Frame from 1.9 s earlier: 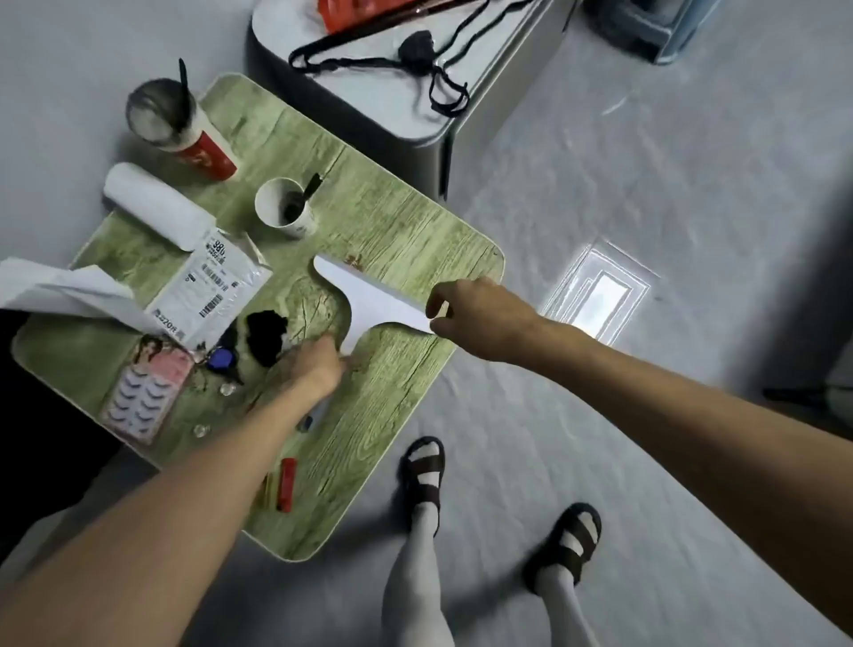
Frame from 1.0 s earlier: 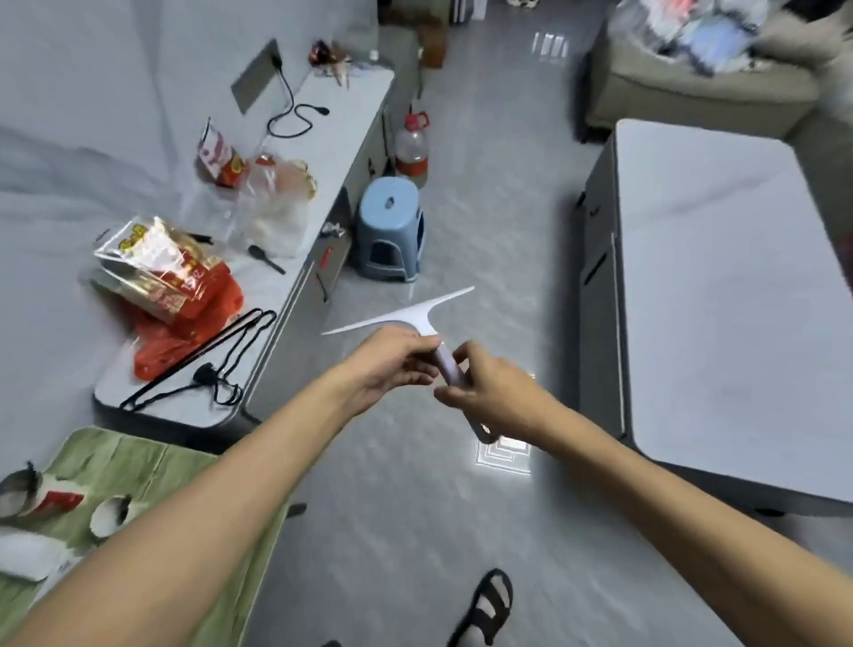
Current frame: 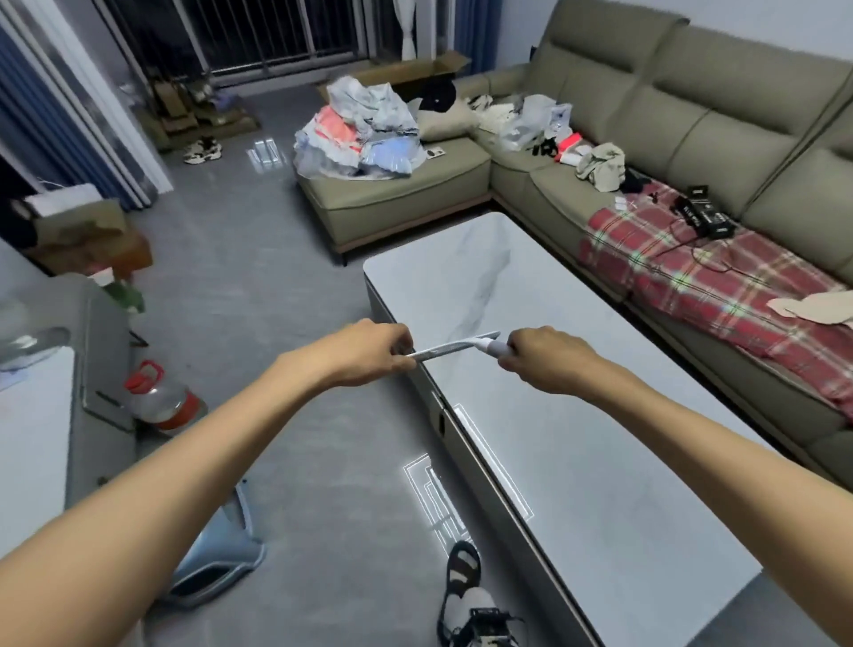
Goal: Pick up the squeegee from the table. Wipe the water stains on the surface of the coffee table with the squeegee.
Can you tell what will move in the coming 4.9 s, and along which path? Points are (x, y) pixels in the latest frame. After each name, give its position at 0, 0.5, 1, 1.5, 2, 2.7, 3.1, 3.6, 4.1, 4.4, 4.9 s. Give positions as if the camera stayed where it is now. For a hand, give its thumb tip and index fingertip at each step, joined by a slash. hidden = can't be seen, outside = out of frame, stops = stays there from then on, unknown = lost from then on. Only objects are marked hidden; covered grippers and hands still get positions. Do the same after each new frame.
white squeegee: (481, 344) (457, 184) (468, 160) (496, 199) (507, 198) (516, 216) (500, 233) (490, 205) (481, 231) (504, 220) (512, 221)
left hand: (416, 353)/(413, 343) (416, 188)/(409, 187) (419, 158)/(417, 155) (442, 201)/(442, 200) (456, 247)/(456, 229) (453, 242)/(456, 229) (450, 237)/(455, 225) (430, 216)/(426, 219) (438, 229)/(441, 228) (437, 244)/(443, 240) (440, 245)/(445, 243)
right hand: (499, 344)/(512, 360) (468, 186)/(478, 199) (475, 161)/(480, 177) (498, 201)/(502, 211) (505, 203)/(508, 205) (514, 221)/(519, 223) (492, 240)/(502, 238) (484, 210)/(486, 214) (486, 233)/(490, 233) (500, 227)/(503, 231) (510, 226)/(512, 230)

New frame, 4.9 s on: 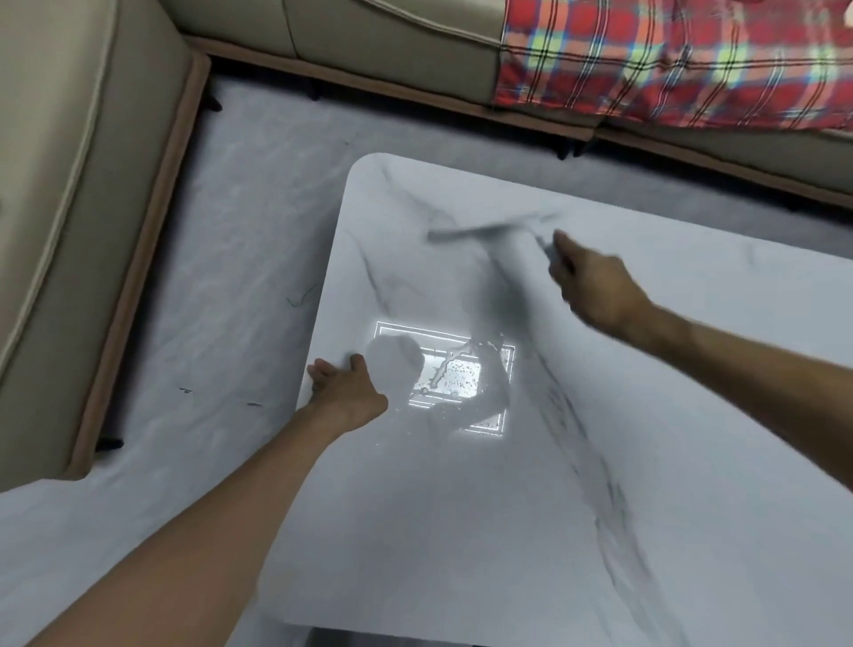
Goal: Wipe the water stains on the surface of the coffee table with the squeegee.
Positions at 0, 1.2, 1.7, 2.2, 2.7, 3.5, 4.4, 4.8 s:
white squeegee: (530, 231) (422, 420) (331, 478) (367, 533) (384, 546) (451, 555) (538, 558) (342, 624)
left hand: (371, 395)/(353, 358) (258, 434)/(266, 453) (270, 495)/(266, 465) (267, 535)/(250, 498) (260, 588)/(264, 553) (313, 565)/(319, 609) (338, 588)/(332, 563) (234, 608)/(250, 588)
right hand: (555, 262)/(552, 258) (475, 461)/(456, 422) (390, 487)/(368, 465) (428, 529)/(397, 508) (441, 536)/(411, 524) (523, 547)/(485, 538) (592, 553)/(569, 534) (390, 593)/(362, 583)

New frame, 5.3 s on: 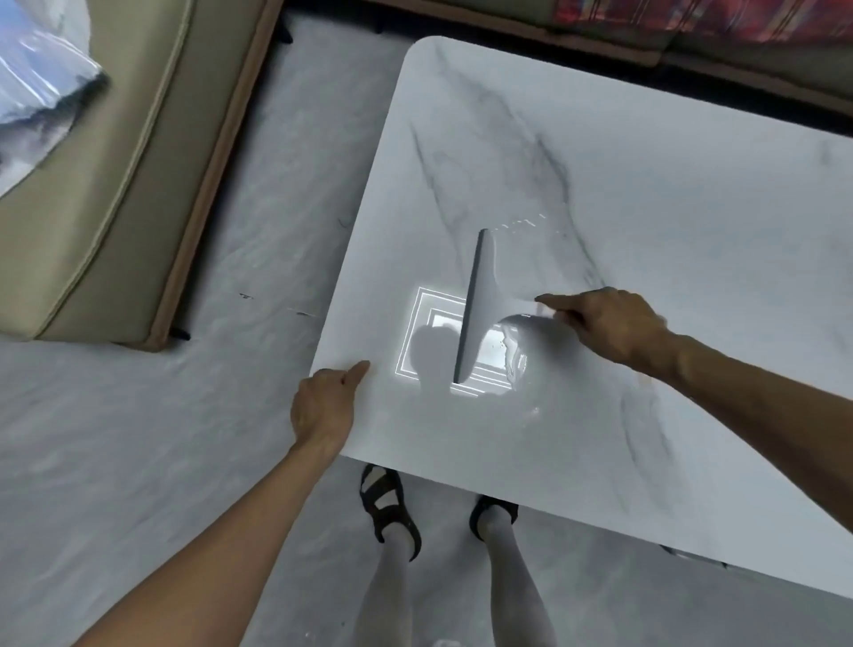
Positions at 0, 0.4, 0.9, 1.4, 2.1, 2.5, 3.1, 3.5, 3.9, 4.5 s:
white squeegee: (507, 307) (492, 308) (456, 261) (624, 162) (688, 145) (700, 198) (621, 151) (665, 311) (535, 400) (482, 398)
left hand: (364, 361)/(359, 402) (380, 370)/(400, 372) (395, 346)/(387, 333) (474, 314)/(455, 266) (476, 304)/(450, 267) unknown
right hand: (570, 311)/(546, 298) (537, 309)/(511, 297) (504, 262)/(480, 253) (671, 173)/(658, 159) (718, 162)/(705, 156) (722, 228)/(706, 225) (649, 188)/(631, 185) (709, 343)/(687, 317) (590, 414)/(587, 411) (528, 397)/(508, 384)

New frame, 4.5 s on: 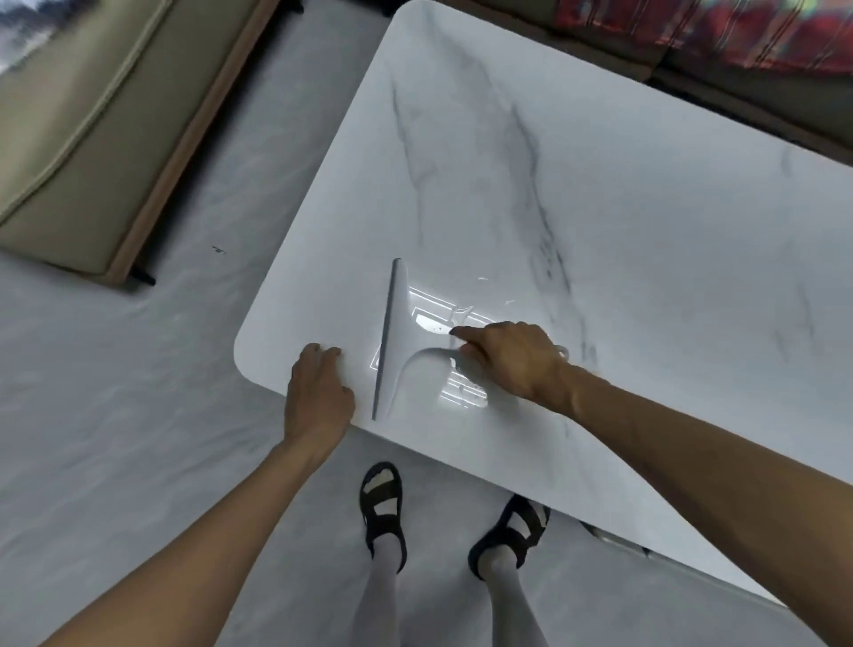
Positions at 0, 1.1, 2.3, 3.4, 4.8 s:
white squeegee: (421, 341) (478, 405) (536, 323) (675, 342) (422, 444)
left hand: (330, 386)/(330, 345) (364, 369)/(365, 392) (401, 395)/(394, 357) (465, 392)/(445, 356) (376, 401)/(378, 393)
right hand: (465, 343)/(450, 333) (534, 414)/(513, 397) (589, 333)/(578, 331) (735, 366)/(718, 358) (459, 443)/(444, 427)

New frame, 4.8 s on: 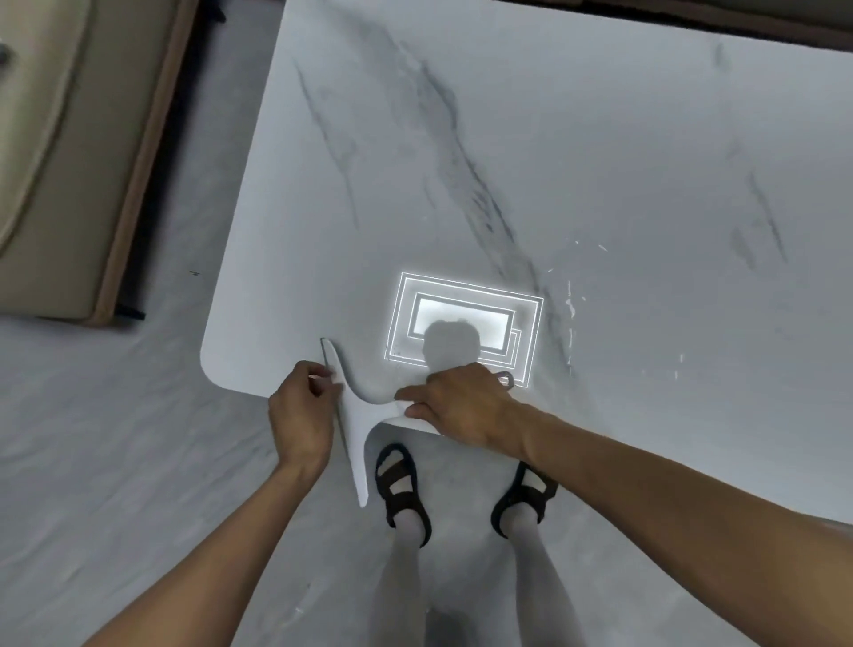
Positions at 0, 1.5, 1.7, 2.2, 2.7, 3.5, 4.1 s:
white squeegee: (375, 414) (646, 431) (736, 386) (690, 451) (774, 325) (626, 322) (632, 329)
left hand: (328, 382)/(328, 375) (552, 419)/(544, 386) (585, 426)/(572, 394) (572, 422)/(551, 398) (582, 410)/(571, 396) (510, 380)/(503, 378) (492, 319)/(473, 291)
right hand: (408, 406)/(397, 394) (699, 424)/(671, 411) (804, 377)/(772, 365) (731, 433)/(700, 423) (821, 316)/(787, 309) (683, 306)/(661, 307) (670, 324)/(642, 316)

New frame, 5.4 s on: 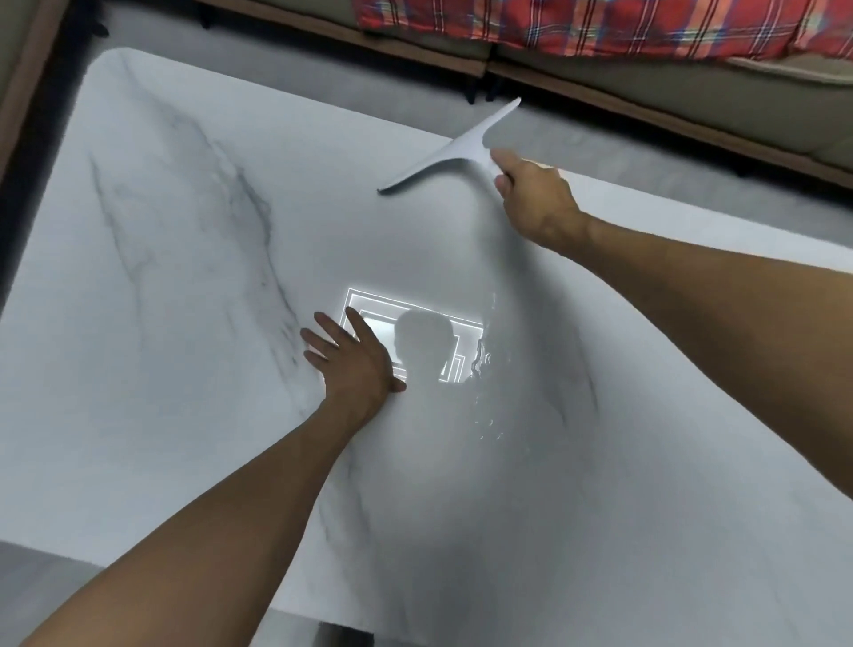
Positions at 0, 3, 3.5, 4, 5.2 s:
white squeegee: (472, 149) (612, 407) (648, 216) (560, 357) (559, 470)
left hand: (409, 385)/(343, 315) (428, 408)/(406, 369) unknown
right hand: (506, 178)/(498, 154) (673, 455)/(643, 412) (652, 250)/(639, 245) (609, 401)/(586, 357) (627, 506)/(591, 467)

